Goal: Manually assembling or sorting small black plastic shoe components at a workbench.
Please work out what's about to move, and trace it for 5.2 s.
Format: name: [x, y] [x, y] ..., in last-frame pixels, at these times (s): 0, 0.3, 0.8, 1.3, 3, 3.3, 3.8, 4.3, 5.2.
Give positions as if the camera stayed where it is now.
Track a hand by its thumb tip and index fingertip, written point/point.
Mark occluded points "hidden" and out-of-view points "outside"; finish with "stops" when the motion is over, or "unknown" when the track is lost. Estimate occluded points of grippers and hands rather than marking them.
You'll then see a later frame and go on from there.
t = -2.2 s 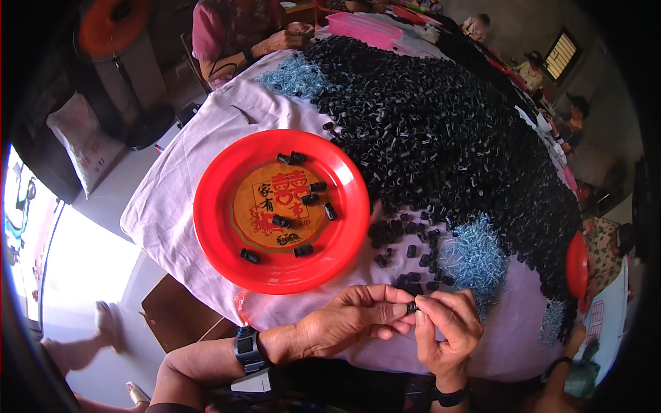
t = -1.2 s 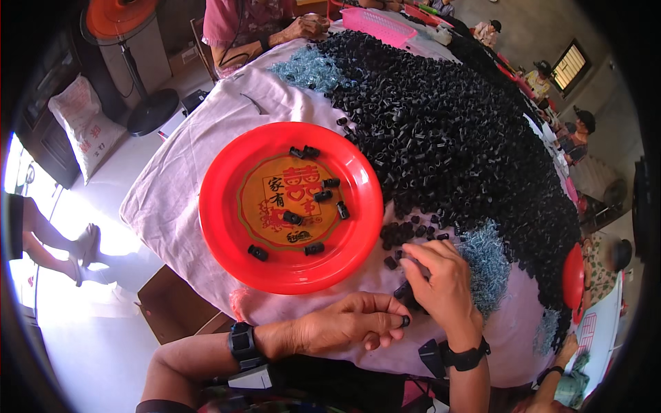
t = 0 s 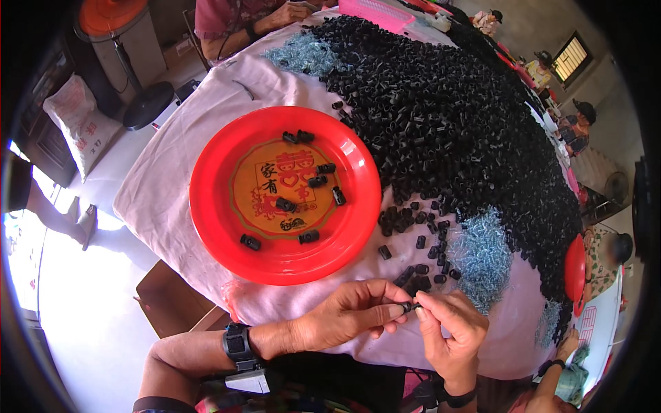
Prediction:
black plastic cord-lock barrel: [405, 308] [404, 309] [403, 314] [404, 319] hidden hidden [407, 312] [425, 302] [359, 213]
left hand: [396, 310]/[407, 304] [397, 315]/[409, 304] [398, 322]/[407, 309] [398, 328]/[404, 319] [407, 307]/[417, 306] [407, 306]/[418, 304] [399, 315]/[412, 312] [397, 297]/[414, 303] [394, 345]/[408, 335]
right hand: [420, 308]/[422, 292] [419, 311]/[420, 296] [417, 319]/[420, 307] [418, 323]/[420, 313] [393, 321]/[412, 287] [396, 318]/[415, 285] [398, 319]/[409, 290] [410, 305]/[426, 281] [356, 250]/[362, 193]

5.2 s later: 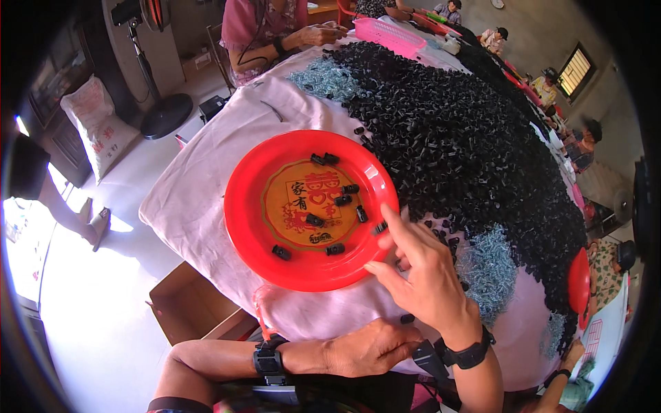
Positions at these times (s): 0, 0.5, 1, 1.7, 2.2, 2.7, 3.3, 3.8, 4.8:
black plastic cord-lock barrel: [379, 228] [339, 229] stops
black plastic cord-lock barrel: hidden hidden hidden hidden hidden hidden hidden [419, 300] [417, 314]
small metal spring: hidden hidden hidden [439, 310] [432, 304] [448, 294] [445, 295] [442, 301] [420, 314]
left hand: [406, 350]/[419, 342] [399, 341]/[405, 335] [386, 327]/[390, 317] [413, 310]/[415, 301] [421, 294]/[423, 272] [400, 280]/[420, 258] [417, 290]/[424, 275] [417, 304]/[420, 295] [412, 321]/[416, 311]
right hand: [377, 261]/[384, 211] [385, 223]/[376, 182] [449, 308]/[448, 302] [441, 322]/[444, 308] [434, 309]/[436, 300] [448, 301]/[452, 293] [447, 301]/[451, 295] [444, 309]/[448, 301] [446, 286]/[442, 265]

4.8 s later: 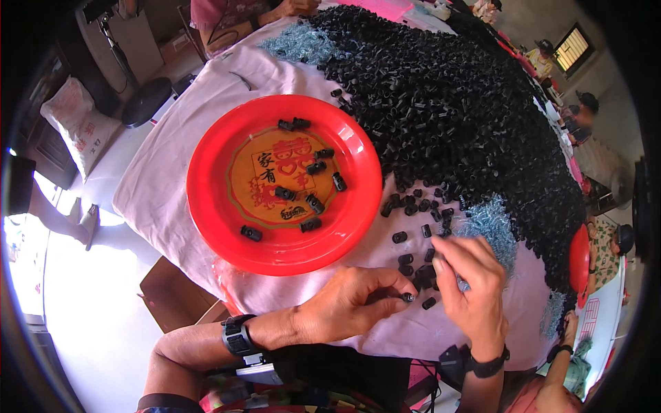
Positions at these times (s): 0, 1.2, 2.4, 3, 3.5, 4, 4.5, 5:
black plastic cord-lock barrel: [407, 297] [408, 291] [408, 294] [407, 292] [404, 291] [408, 291] [405, 280] [406, 289]
small black plastic plunger: hidden hidden hidden hidden hidden [404, 203] [413, 271] [417, 285]
left hand: [401, 306]/[406, 294] [401, 294]/[414, 282] [399, 296]/[414, 287] [397, 294]/[416, 284] [397, 300]/[406, 294] [399, 300]/[409, 293] [398, 283]/[409, 276] [400, 292]/[411, 285]
right hand: [439, 266]/[433, 243] [420, 289]/[420, 279] [422, 296]/[420, 285] [419, 301]/[417, 282] [422, 228]/[417, 215] [412, 207]/[412, 200] [418, 273]/[418, 262] [424, 288]/[425, 278]

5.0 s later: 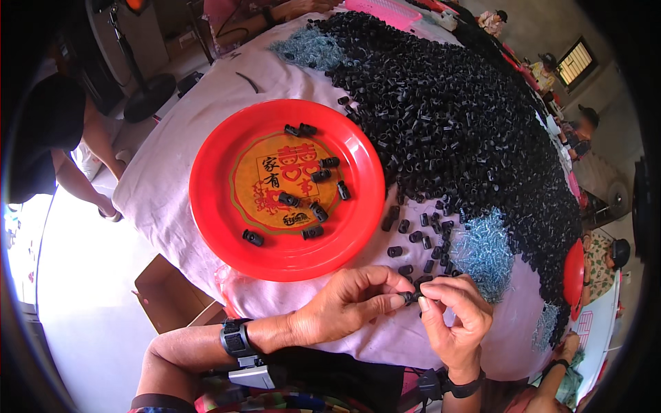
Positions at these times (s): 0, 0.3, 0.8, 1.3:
right hand: [424, 298]/[425, 288] [421, 301]/[421, 292] [417, 306]/[416, 296] [417, 305]/[415, 299]

